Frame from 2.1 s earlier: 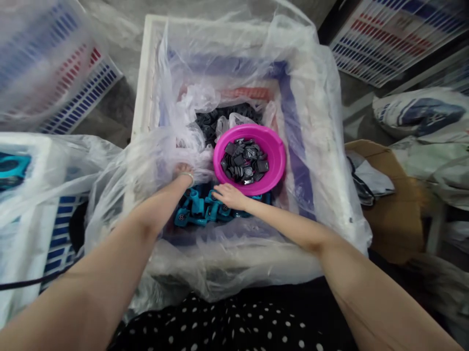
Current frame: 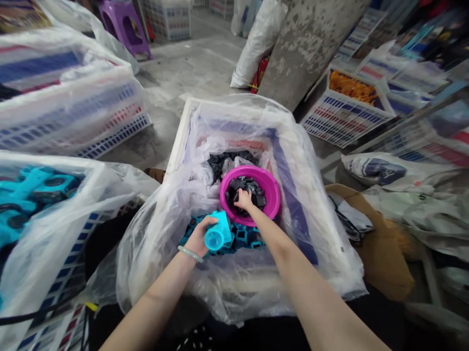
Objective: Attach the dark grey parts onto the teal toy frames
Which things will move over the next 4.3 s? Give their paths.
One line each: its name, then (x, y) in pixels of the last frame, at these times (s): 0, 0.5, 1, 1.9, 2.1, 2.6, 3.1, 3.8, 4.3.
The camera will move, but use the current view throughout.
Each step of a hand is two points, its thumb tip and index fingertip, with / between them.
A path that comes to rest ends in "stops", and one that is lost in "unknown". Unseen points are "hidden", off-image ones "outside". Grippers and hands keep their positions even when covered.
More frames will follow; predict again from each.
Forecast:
teal toy frame: (218, 232) (239, 265) (238, 284) (246, 330) (248, 298) (247, 281) (250, 273) (249, 261) hidden
dark grey plastic cap: (237, 196) (246, 237) (251, 255) (252, 291) (247, 273) (247, 254) (250, 249) (237, 236) hidden
left hand: (222, 218)/(217, 220) (244, 256)/(240, 225) (244, 276)/(238, 240) (247, 315)/(252, 276) (248, 279)/(244, 250) (249, 252)/(246, 245) (248, 243)/(250, 238) (237, 223)/(246, 222) unknown
right hand: (229, 197)/(231, 192) (235, 246)/(241, 222) (236, 269)/(242, 239) (261, 301)/(236, 255) (250, 296)/(243, 244) (246, 277)/(243, 231) (246, 272)/(248, 224) (251, 264)/(257, 227) (208, 170)/(210, 167)

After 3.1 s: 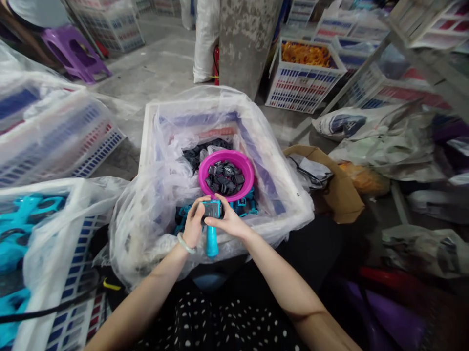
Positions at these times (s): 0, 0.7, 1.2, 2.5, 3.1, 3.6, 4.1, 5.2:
teal toy frame: (212, 226) (210, 218) hidden (177, 211) (170, 218) (179, 233) (174, 231) (175, 230)
dark grey plastic cap: (210, 210) (198, 203) hidden hidden hidden hidden hidden hidden
dark grey plastic cap: hidden hidden hidden (187, 171) (177, 200) (186, 211) (189, 217) (180, 232)
left hand: (202, 204)/(210, 203) (193, 192)/(207, 193) unknown
right hand: (204, 223)/(211, 195) (209, 219)/(215, 194) (183, 166)/(186, 163) (180, 173)/(184, 169) (172, 214)/(171, 188) (180, 229)/(179, 196) (178, 234)/(179, 207) (183, 248)/(189, 195)

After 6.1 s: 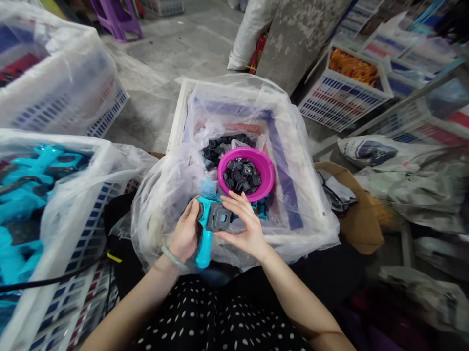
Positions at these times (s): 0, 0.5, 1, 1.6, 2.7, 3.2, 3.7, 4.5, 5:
teal toy frame: (205, 228) (207, 229) (205, 226) (214, 219) hidden hidden hidden hidden hidden
teal toy frame: hidden hidden hidden hidden hidden (209, 183) (182, 223) (251, 188) (240, 200)
dark grey plastic cap: (220, 217) (224, 214) (220, 215) (221, 240) hidden hidden hidden hidden hidden
dark grey plastic cap: hidden hidden hidden hidden hidden hidden hidden (248, 167) (245, 180)
left hand: (198, 200)/(204, 198) (202, 200)/(202, 197) (201, 201)/(200, 195) (212, 246)/(214, 199) unknown
right hand: (214, 234)/(220, 203) (218, 233)/(224, 203) (214, 231)/(219, 204) (219, 256)/(217, 201) unknown

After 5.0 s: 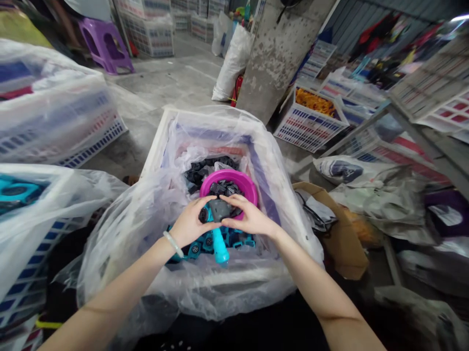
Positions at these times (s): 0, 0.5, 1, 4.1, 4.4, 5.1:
teal toy frame: (216, 232) (190, 260) (185, 294) (163, 280) (169, 277) (163, 272)
dark grey plastic cap: (221, 209) (203, 236) (194, 257) (192, 255) (200, 252) (185, 258)
left hand: (221, 222)/(216, 198) (194, 254)/(187, 221) (190, 281)/(192, 237) (172, 242)/(179, 237) unknown
right hand: (220, 221)/(218, 195) (200, 255)/(192, 222) (195, 282)/(180, 246) (184, 277)/(189, 233) (185, 274)/(192, 233) (175, 283)/(178, 241)

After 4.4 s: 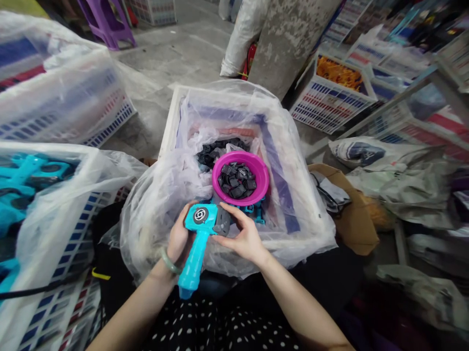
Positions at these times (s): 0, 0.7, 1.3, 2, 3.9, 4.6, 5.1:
teal toy frame: (197, 240) (193, 236) (195, 259) (186, 260) (195, 207) (196, 221) (191, 243)
dark grey plastic cap: (223, 221) (211, 225) (203, 244) (200, 236) (181, 207) (180, 211) (175, 223)
dark grey plastic cap: hidden hidden hidden hidden hidden (194, 206) (203, 223)
right hand: (211, 239)/(215, 205) (203, 245)/(204, 210) (200, 270)/(198, 208) (202, 257)/(195, 225) (194, 164)/(195, 158) (200, 213)/(196, 200) (201, 244)/(193, 208)

